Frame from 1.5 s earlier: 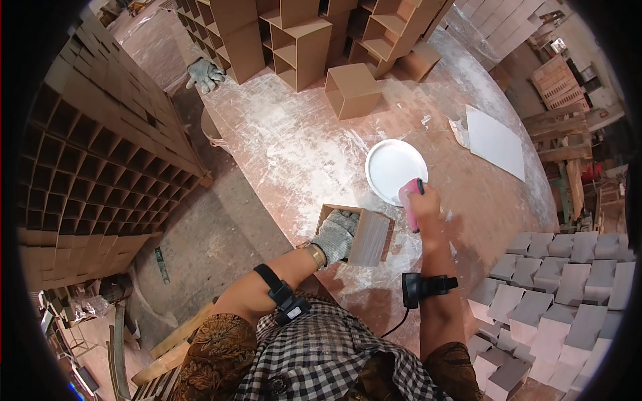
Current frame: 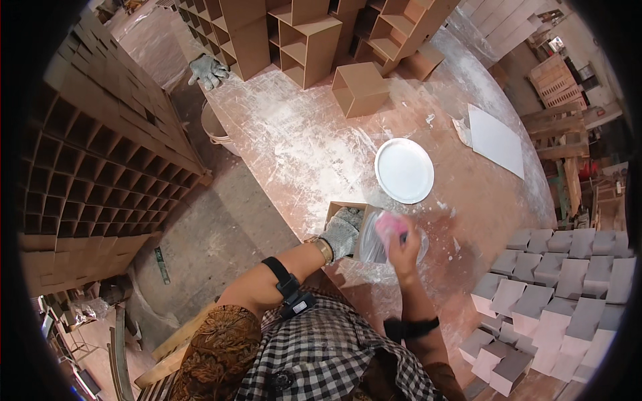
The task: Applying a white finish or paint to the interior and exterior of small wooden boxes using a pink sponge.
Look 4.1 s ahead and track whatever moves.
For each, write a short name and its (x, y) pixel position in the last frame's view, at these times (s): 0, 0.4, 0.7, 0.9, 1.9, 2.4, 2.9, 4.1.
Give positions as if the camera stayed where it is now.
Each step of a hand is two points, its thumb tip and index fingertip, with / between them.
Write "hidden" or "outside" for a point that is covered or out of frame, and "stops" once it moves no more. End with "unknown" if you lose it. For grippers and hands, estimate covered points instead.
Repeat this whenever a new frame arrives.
pink paint sponge: (389, 230) (387, 221) (365, 265) (385, 199) (384, 215) (396, 207) (385, 240) (360, 287)
right hand: (388, 240)/(388, 225) (388, 225)/(389, 211) (374, 261)/(368, 247) (386, 213)/(386, 200) (379, 226)/(383, 211) (395, 212)/(402, 194) (384, 245)/(388, 230) (363, 290)/(365, 273)

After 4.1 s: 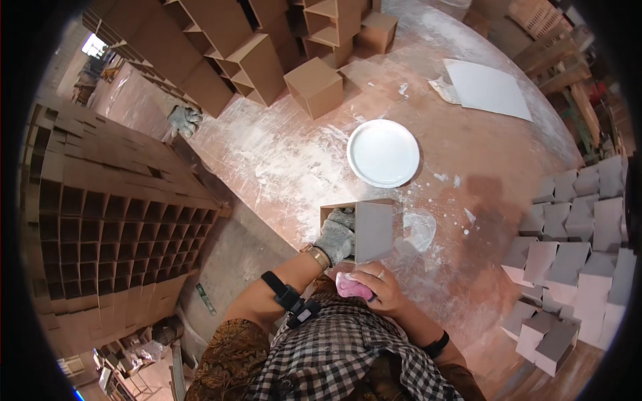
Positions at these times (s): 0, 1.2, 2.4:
pink paint sponge: (354, 287) (411, 261) (368, 201)
small partly painted wooden box: (360, 232) (328, 205) (328, 211)
left hand: (365, 234)/(362, 221) (328, 213)/(331, 190) (325, 238)/(327, 223)
right hand: (361, 289)/(356, 272) (421, 252)/(421, 238) (375, 209)/(371, 191)

